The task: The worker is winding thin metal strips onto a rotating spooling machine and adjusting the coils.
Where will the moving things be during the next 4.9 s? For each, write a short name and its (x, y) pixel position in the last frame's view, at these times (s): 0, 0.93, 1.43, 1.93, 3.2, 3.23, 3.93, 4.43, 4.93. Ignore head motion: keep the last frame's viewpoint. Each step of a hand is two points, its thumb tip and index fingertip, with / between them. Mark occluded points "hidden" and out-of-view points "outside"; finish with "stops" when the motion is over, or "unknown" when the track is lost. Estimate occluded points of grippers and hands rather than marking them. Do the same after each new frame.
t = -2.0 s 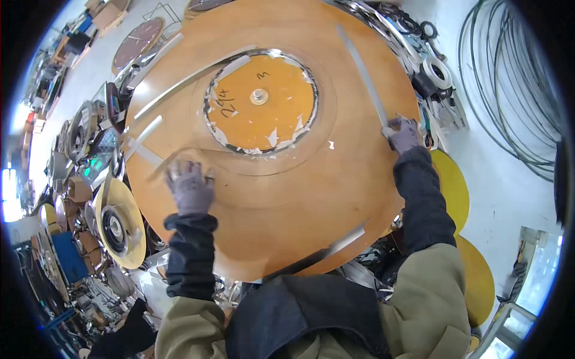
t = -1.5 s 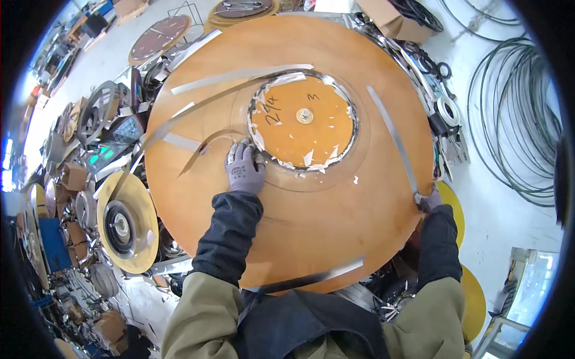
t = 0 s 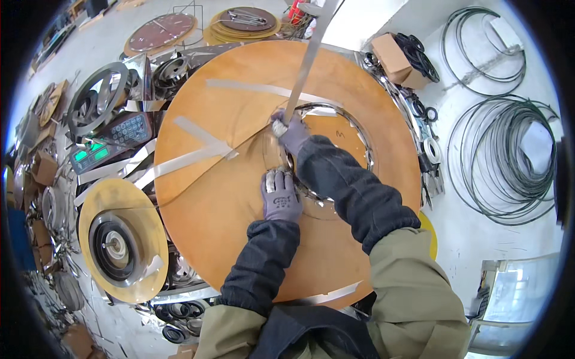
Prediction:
flat metal guide strip: (308, 58) (373, 57) (399, 161) hidden (317, 152) (316, 150) (314, 157) stops
left hand: (295, 192)/(287, 172) (282, 183)/(278, 165) (302, 194)/(295, 177) (275, 177)/(273, 166) (254, 315)/(258, 299) (243, 320)/(246, 305) (287, 244)/(283, 229) (286, 235)/(280, 221) (278, 238)/(275, 224)
right hand: (272, 122)/(273, 121) (331, 79)/(340, 84) (392, 209)/(395, 209) (335, 267)/(334, 266) (341, 207)/(342, 193) (339, 207)/(341, 192) (336, 215)/(338, 199) (334, 220)/(336, 204) (332, 221)/(334, 205)

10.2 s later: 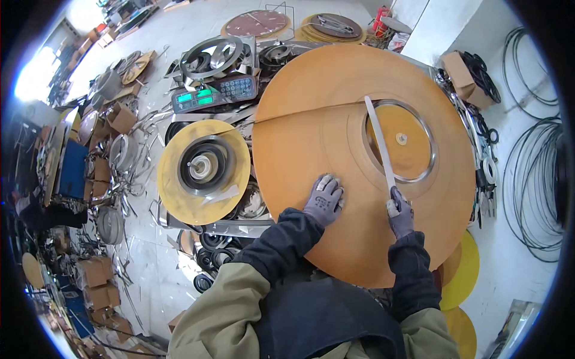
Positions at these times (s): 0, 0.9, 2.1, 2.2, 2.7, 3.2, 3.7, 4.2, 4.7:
flat metal guide strip: (380, 143) (379, 145) (378, 147) (383, 147) (379, 146) (380, 146) (378, 155) (385, 152) (380, 163)
left hand: (341, 202)/(340, 190) (338, 202)/(337, 190) (336, 200)/(334, 185) (338, 199)/(336, 184) (337, 203)/(334, 185) (334, 200)/(331, 185) (329, 196)/(326, 180) (333, 196)/(330, 180) unknown
right hand: (391, 202)/(394, 190) (389, 205)/(393, 192) (389, 207)/(393, 194) (391, 207)/(395, 194) (390, 207)/(394, 194) (388, 205)/(393, 192) (384, 218)/(388, 204) (389, 225)/(394, 213) (389, 227)/(392, 213)

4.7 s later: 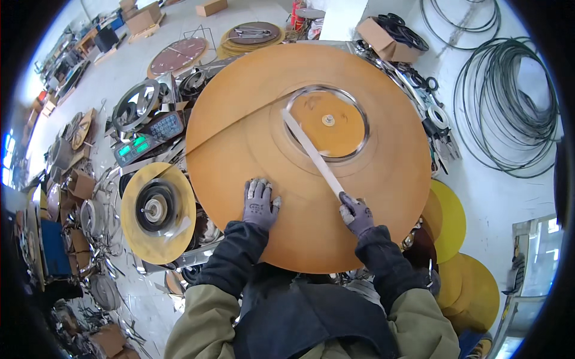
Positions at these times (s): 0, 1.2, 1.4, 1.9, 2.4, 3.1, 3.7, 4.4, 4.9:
flat metal guide strip: (313, 153) (398, 153) (402, 162) (408, 169) (409, 172) (356, 145) (306, 137) (317, 135) (288, 147)
grey steel strip coil: hidden (194, 80) (194, 80) (194, 83) (189, 64) (288, 213) (276, 221) (271, 221) (264, 211)
right hand: (344, 208)/(342, 194) (383, 196)/(395, 189) (381, 208)/(394, 203) (383, 216)/(396, 213) (383, 218)/(396, 215) (345, 211)/(350, 213) (313, 209)/(315, 207) (312, 203)/(310, 197) (318, 216)/(313, 210)

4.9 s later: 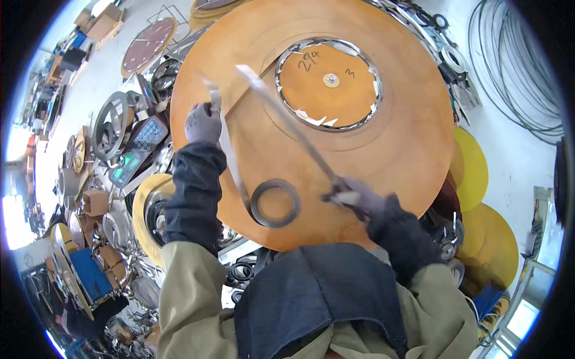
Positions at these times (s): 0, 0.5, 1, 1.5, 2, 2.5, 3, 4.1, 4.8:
flat metal guide strip: (287, 121) (439, 118) (419, 118) (415, 119) (409, 125) (362, 137) (404, 95) hidden hidden
grey steel strip coil: (275, 203) (262, 194) (260, 193) (256, 190) (245, 175) (320, 184) (317, 192) stops
left hand: (217, 104)/(212, 106) (251, 98)/(243, 98) (238, 108)/(231, 105) (252, 85)/(244, 71) (273, 186)/(259, 161) (330, 203)/(337, 184) (287, 244)/(274, 230) (238, 255)/(230, 257) (241, 274)/(238, 275)
right hand: (336, 198)/(329, 189) (417, 174)/(422, 164) (413, 179)/(422, 166) (412, 182)/(420, 168) (405, 188)/(414, 173) (382, 210)/(387, 195) (408, 165)/(411, 158) (427, 144)/(428, 130) (432, 135)/(434, 120)

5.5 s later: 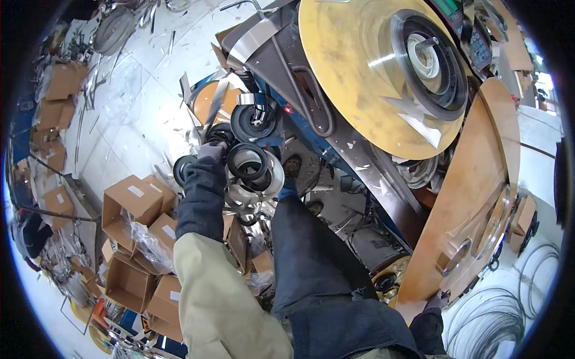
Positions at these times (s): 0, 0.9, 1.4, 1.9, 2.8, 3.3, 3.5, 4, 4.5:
small black coil: (216, 144) (199, 146) (431, 268) (449, 244) (455, 255) stops
bent metal rod tool: (298, 81) (298, 81) (298, 81) (298, 88) (297, 101) (332, 127) (331, 118) (250, 97) (210, 104)
left hand: (222, 142)/(217, 145) (202, 147)/(203, 147) (417, 283)/(426, 270) (441, 254)/(440, 243) (382, 146)/(365, 134) (396, 171)/(388, 158) (396, 165)/(386, 153) (283, 89)/(253, 90) (205, 116)/(231, 117)
right hand: (439, 291)/(447, 289) (434, 290)/(442, 287) (427, 284)/(432, 282) stops

